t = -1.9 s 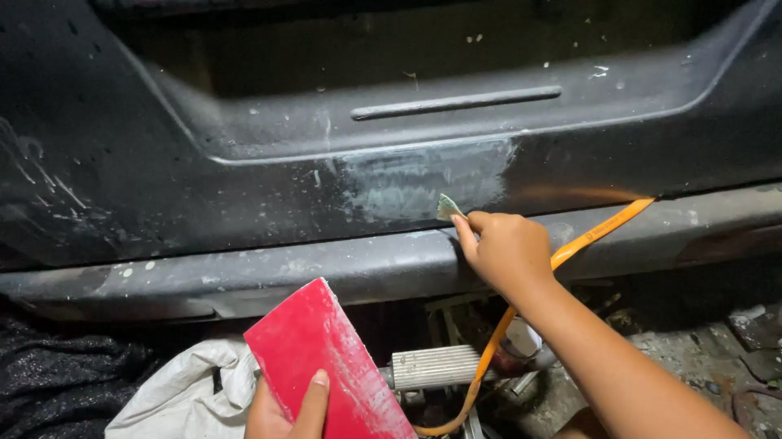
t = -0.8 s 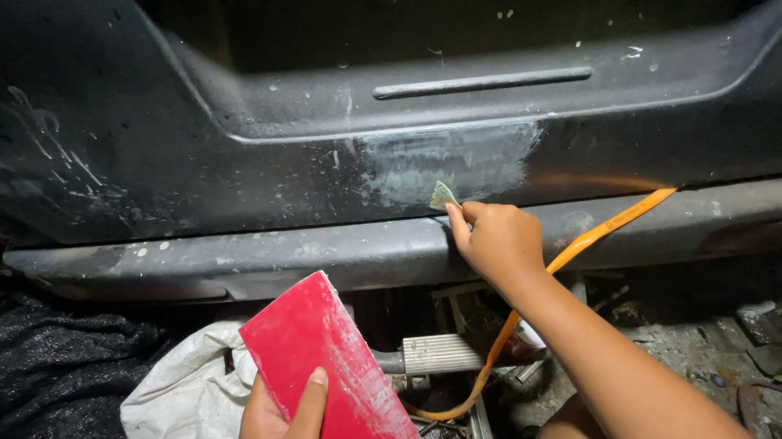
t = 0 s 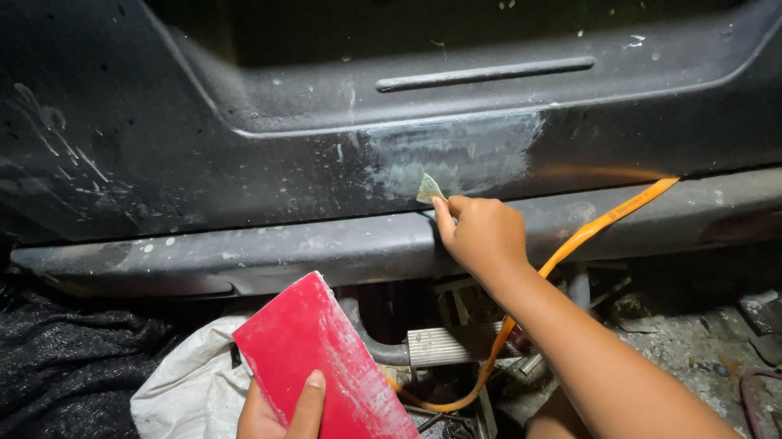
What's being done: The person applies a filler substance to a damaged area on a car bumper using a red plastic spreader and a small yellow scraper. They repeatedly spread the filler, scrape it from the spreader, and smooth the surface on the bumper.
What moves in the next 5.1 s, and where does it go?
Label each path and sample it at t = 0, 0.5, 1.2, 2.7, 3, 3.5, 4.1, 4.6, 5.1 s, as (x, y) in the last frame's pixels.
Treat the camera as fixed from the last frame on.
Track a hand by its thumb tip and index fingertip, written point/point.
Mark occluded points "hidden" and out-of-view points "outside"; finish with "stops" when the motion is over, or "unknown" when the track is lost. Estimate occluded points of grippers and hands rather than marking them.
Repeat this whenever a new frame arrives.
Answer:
red plastic spreader: (325, 365) (328, 368) (330, 374) (337, 374) (334, 374) (332, 372) (326, 360) (383, 363) (423, 377)
small yellow scraper: (439, 195) (432, 195) (424, 196) (414, 194) (409, 193) (375, 193) (375, 244) (421, 283) (467, 304)
left hand: (317, 373)/(303, 356) (318, 375)/(304, 360) (319, 380)/(309, 359) (321, 374)/(306, 353) (323, 375)/(308, 359) (316, 375)/(304, 348) (300, 327)/(302, 319) (354, 320)/(350, 315) (398, 334)/(390, 327)
right hand: (440, 204)/(463, 233) (431, 203)/(453, 234) (424, 203)/(448, 236) (414, 202)/(435, 235) (409, 201)/(432, 234) (373, 201)/(396, 228) (371, 248)/(415, 263) (431, 295)/(464, 307) (477, 318)/(506, 332)

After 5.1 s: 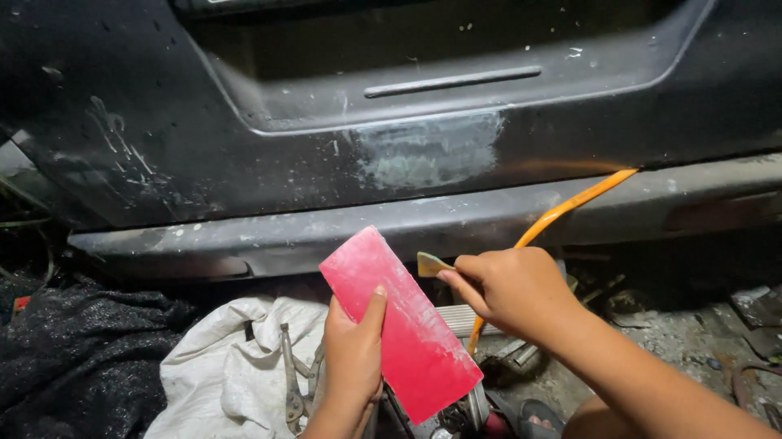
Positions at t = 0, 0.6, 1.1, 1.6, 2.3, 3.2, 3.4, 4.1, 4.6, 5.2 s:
red plastic spreader: (401, 324) (416, 332) (421, 338) (407, 320) (428, 354) (414, 355) (419, 364) (416, 354) (398, 356) (387, 347)
small yellow scraper: (440, 267) (445, 287) (467, 296) (458, 301) (548, 203) (525, 286) (472, 281) (487, 249) (457, 321) (496, 231)
left hand: (380, 287)/(376, 286) (397, 293)/(389, 286) (405, 298)/(400, 293) (396, 307)/(390, 298) (432, 336)/(429, 325) (417, 316)/(438, 338) (429, 332)/(444, 356) (421, 329)/(444, 342) (400, 314)/(398, 368) (373, 300)/(397, 314)
right hand: (447, 278)/(473, 290) (452, 297)/(479, 306) (470, 303)/(507, 309) (455, 304)/(481, 336) (550, 216)/(554, 252) (556, 319)/(507, 305) (505, 299)/(494, 292) (505, 270)/(502, 284) (490, 332)/(488, 340) (506, 238)/(509, 248)

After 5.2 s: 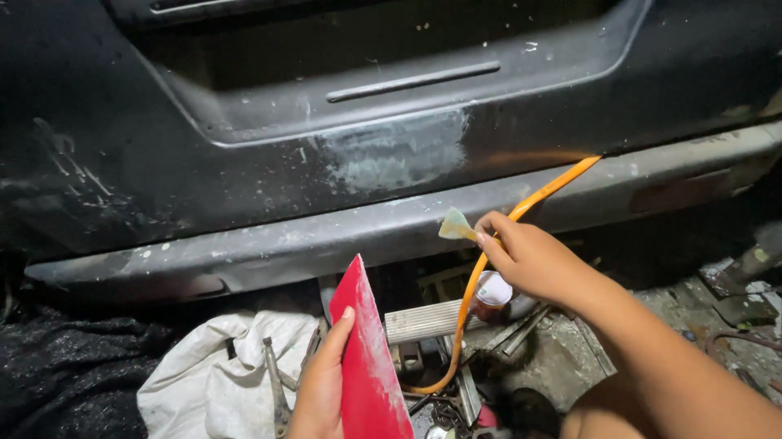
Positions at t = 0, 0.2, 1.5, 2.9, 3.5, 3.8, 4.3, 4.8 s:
red plastic spreader: (369, 357) (384, 342) (383, 303) (379, 295) (346, 290) (339, 292) (325, 294) (316, 301)
small yellow scraper: (470, 232) (460, 222) (430, 204) (407, 208) (382, 215) (372, 218) (361, 223) (349, 233)
left hand: (352, 310)/(377, 322) (351, 301)/(360, 300) (357, 267)/(363, 270) (352, 261)/(358, 265) (314, 255)/(320, 257) (305, 257)/(311, 259) (289, 260)/(296, 261) (280, 266)/(287, 268)
right hand: (480, 238)/(484, 247) (472, 226)/(473, 239) (453, 203)/(435, 201) (416, 206)/(410, 208) (400, 213)/(389, 214) (390, 216)/(379, 216) (383, 229)/(379, 227) (370, 238)/(362, 236)

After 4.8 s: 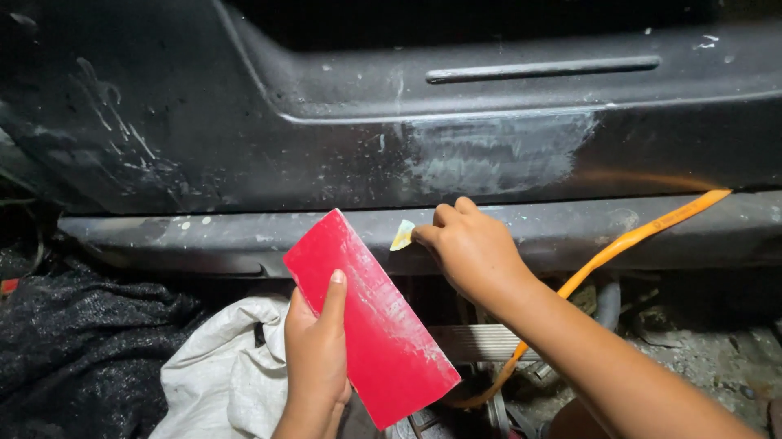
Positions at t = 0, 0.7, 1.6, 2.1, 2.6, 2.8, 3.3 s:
red plastic spreader: (371, 318) (370, 324) (407, 332) (399, 343) (389, 352) (388, 355) (434, 354)
small yellow scraper: (408, 235) (411, 237) (424, 294) (413, 301) (407, 312) (407, 316) (464, 331)
left hand: (336, 273)/(340, 273) (333, 280)/(339, 277) (391, 307)/(380, 285) (379, 310)/(366, 285) (371, 326)/(358, 299) (371, 331)/(357, 303) (425, 334)/(410, 316)
right hand: (432, 245)/(422, 240) (439, 244)/(422, 235) (661, 429)/(607, 337) outside outside outside (574, 356)/(555, 261)

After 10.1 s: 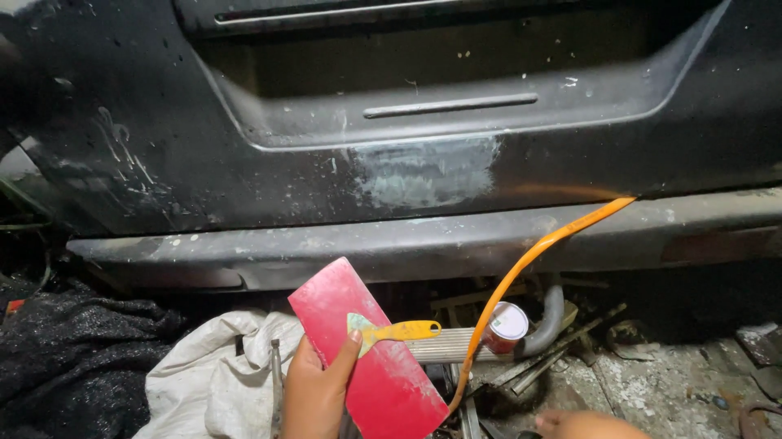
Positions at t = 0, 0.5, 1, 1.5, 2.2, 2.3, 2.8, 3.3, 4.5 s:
red plastic spreader: (368, 354) (409, 336) (413, 321) (368, 301) (357, 296) (357, 296) (361, 292) (366, 287) (359, 290)
small yellow scraper: (390, 332) (429, 318) (447, 299) (493, 210) (483, 205) (482, 206) (477, 208) (473, 209) (456, 210)
left hand: (357, 332)/(353, 326) (400, 312)/(399, 307) (387, 292)/(399, 291) (339, 274)/(352, 280) (332, 268)/(345, 276) (333, 267)/(345, 276) (337, 264)/(349, 271) (343, 261)/(354, 269) (337, 264)/(348, 271)
right hand: (534, 422)/(538, 419) (484, 326)/(469, 279) (462, 302)/(480, 322) (493, 221)/(505, 241) (483, 211)/(511, 234) (479, 211)/(507, 237) (473, 212)/(500, 239) (472, 213)/(498, 238) (454, 215)/(479, 238)

